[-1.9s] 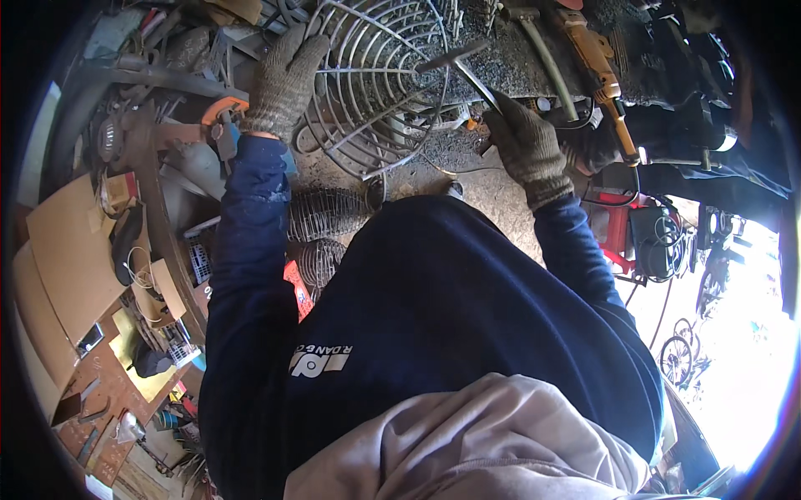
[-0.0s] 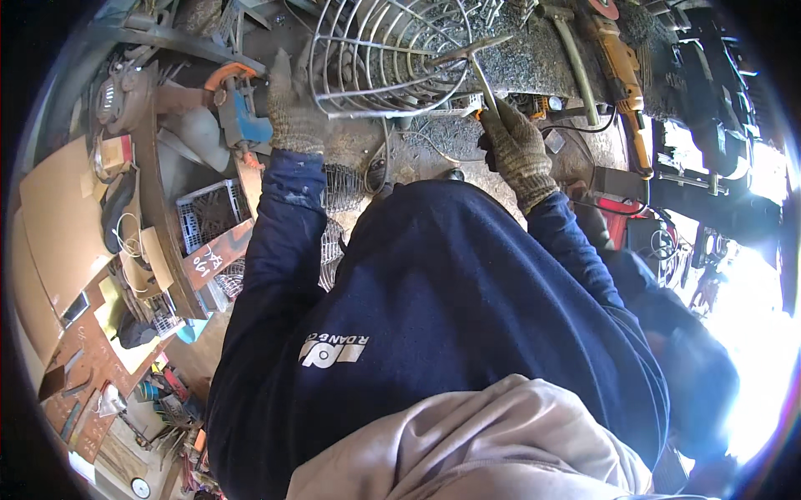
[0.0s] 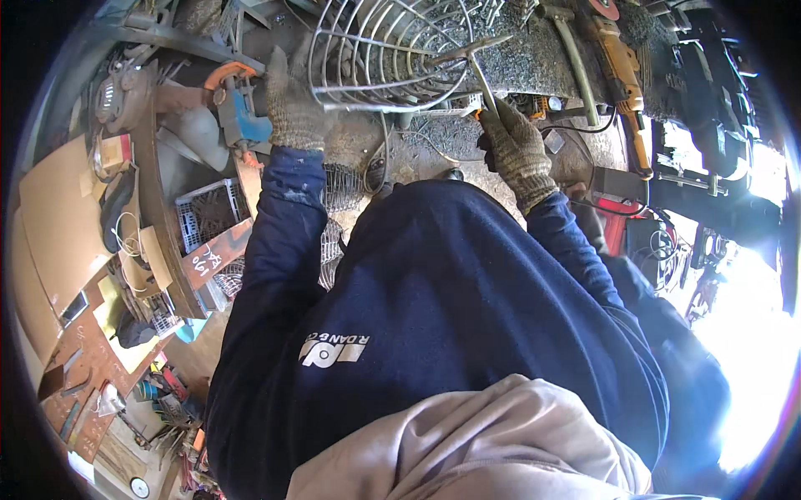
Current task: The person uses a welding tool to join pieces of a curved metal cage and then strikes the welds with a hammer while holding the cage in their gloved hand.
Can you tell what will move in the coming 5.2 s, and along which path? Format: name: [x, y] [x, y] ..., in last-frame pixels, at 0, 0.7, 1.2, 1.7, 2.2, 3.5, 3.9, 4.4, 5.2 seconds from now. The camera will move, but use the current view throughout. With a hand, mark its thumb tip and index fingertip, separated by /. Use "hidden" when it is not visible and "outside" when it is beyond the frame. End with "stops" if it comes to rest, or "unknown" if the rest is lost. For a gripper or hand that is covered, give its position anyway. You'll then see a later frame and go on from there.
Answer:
curved metal wire cage: [388, 50] [387, 35] [371, 23] [346, 41] [340, 38] [373, 35] [376, 37] [382, 38] [389, 43]
metal chipping hammer: [481, 77] [460, 72] [510, 64] [543, 89] [522, 89] [467, 91] [459, 98] [485, 78] [466, 103]
left hand: [270, 60]/[309, 42] [400, 100]/[380, 89] [425, 69]/[412, 58] [342, 91]/[329, 79] [335, 89]/[330, 80] [343, 67]/[309, 26] [353, 64]/[317, 24] [356, 71]/[320, 34] [357, 82]/[320, 42]
right hand: [483, 112]/[482, 107] [470, 108]/[466, 104] [511, 107]/[503, 97] [540, 129]/[533, 116] [525, 129]/[520, 115] [471, 134]/[475, 102] [460, 132]/[470, 94] [477, 121]/[486, 103] [475, 137]/[473, 123]

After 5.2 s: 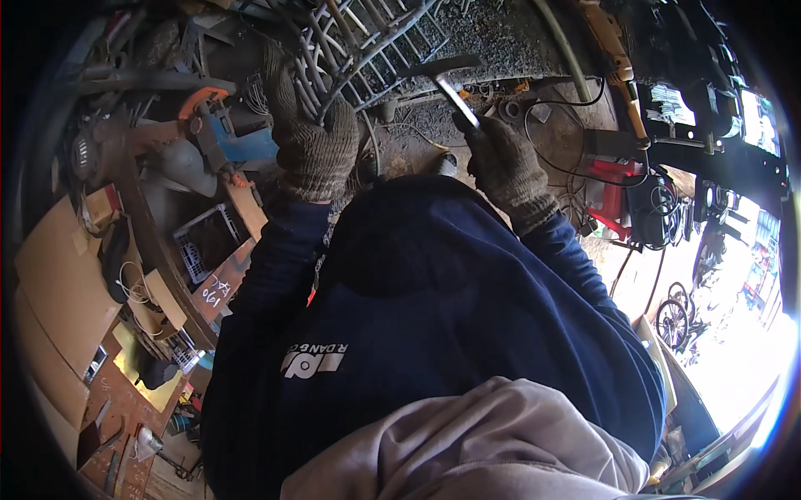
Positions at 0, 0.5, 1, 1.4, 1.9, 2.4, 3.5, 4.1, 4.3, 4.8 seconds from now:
curved metal wire cage: [365, 47] [372, 53] [369, 56] [358, 55] [362, 53] [367, 50] [374, 51] [379, 52] [387, 55] [388, 54]
metal chipping hammer: [454, 96] [438, 106] [455, 105] [440, 108] [456, 109] [456, 101] [450, 106] [476, 103] [460, 102] [454, 98]
left hand: [338, 95]/[290, 60] [348, 110]/[325, 81] [339, 110]/[326, 88] [332, 89]/[312, 79] [329, 99]/[312, 89] [326, 114]/[312, 91] [343, 95]/[314, 72] [354, 96]/[322, 63] [359, 98]/[317, 62] [354, 97]/[312, 69]

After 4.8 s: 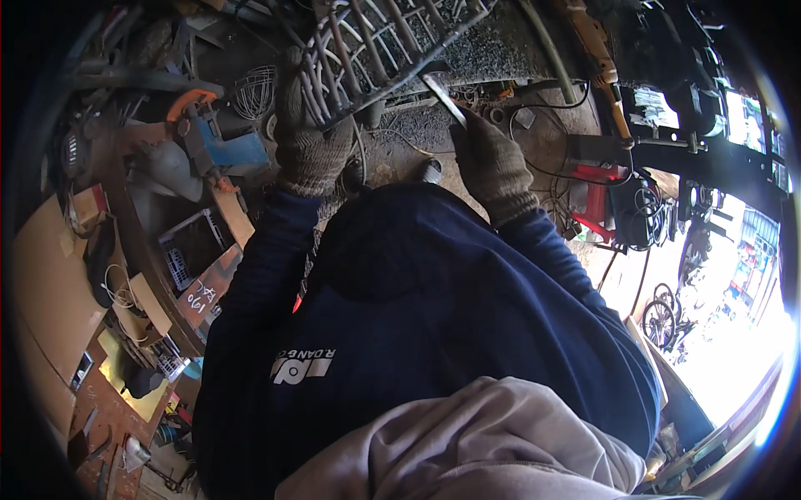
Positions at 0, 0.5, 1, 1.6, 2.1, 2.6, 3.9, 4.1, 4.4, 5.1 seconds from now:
curved metal wire cage: [382, 52] [379, 55] [379, 41] [392, 38] [392, 39] [403, 40] [422, 44] [423, 43] [437, 47] [410, 47]
metal chipping hammer: [443, 99] [448, 98] [471, 87] [472, 91] [463, 87] [457, 90] [477, 84] [459, 87] [471, 92] [459, 86]
left hand: [346, 94]/[307, 65] [343, 93]/[311, 66] [354, 82]/[322, 45] [363, 78]/[334, 26] [373, 79]/[336, 26] [375, 80]/[335, 27] [400, 80]/[380, 29] [404, 85]/[382, 33] [400, 77]/[379, 38] [391, 91]/[346, 31]
right hand: [455, 130]/[459, 112] [458, 130]/[461, 120] [469, 123]/[470, 110] [472, 124]/[475, 104] [467, 122]/[469, 107] [465, 120]/[469, 108] [472, 118]/[479, 104] [468, 120]/[474, 110] [470, 123]/[475, 112] [471, 118]/[476, 105]

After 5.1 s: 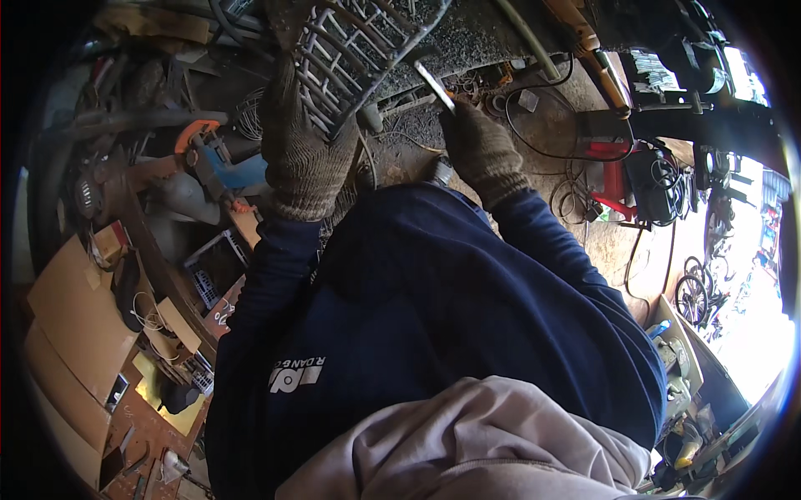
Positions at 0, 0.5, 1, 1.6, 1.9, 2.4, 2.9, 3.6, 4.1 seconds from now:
curved metal wire cage: [360, 60] [363, 58] [367, 53] [369, 58] [363, 56] [366, 57] [349, 58] [364, 65] [326, 71]
metal chipping hammer: [433, 85] [448, 71] [449, 68] [444, 76] [439, 73] [437, 74] [456, 68] [431, 76] [442, 58]
left hand: [354, 106]/[295, 60] [357, 105]/[300, 58] [357, 106]/[310, 66] [350, 105]/[300, 59] [353, 107]/[298, 59] [359, 107]/[304, 57] [344, 99]/[288, 47] [345, 112]/[293, 60] [328, 122]/[270, 84]
right hand: [449, 115]/[455, 101] [451, 103]/[456, 98] [452, 103]/[457, 93] [455, 106]/[462, 96] [451, 103]/[460, 99] [449, 103]/[457, 96] [459, 103]/[463, 97] [441, 102]/[447, 92] [447, 94]/[453, 87]

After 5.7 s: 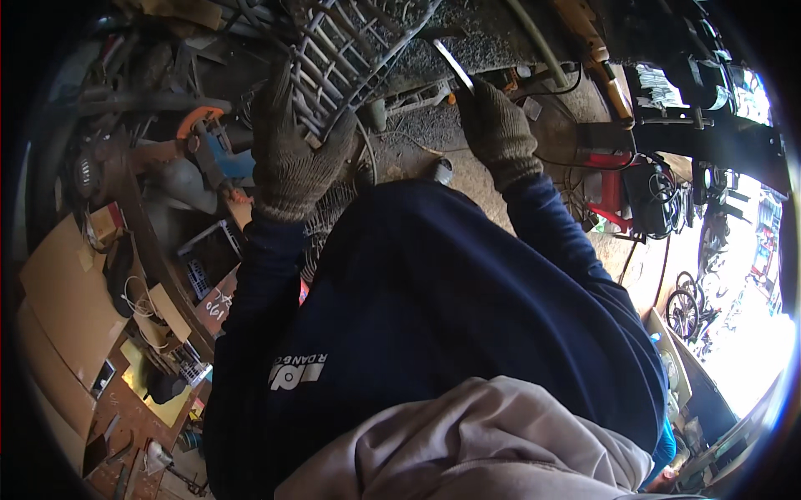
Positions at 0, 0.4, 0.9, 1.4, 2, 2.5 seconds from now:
curved metal wire cage: [353, 60] [334, 68] [347, 61] [350, 57] [350, 55] [378, 59]
metal chipping hammer: [452, 64] [436, 90] [448, 101] [449, 85] [437, 82] [444, 88]
left hand: [348, 113]/[295, 62] [321, 116]/[276, 88] [322, 106]/[297, 83] [344, 104]/[305, 76] [341, 100]/[289, 67] [343, 110]/[315, 78]
right hand: [460, 97]/[467, 83] [440, 144]/[440, 114] [446, 126]/[447, 113] [449, 124]/[453, 116] [448, 115]/[452, 106] [455, 116]/[461, 109]

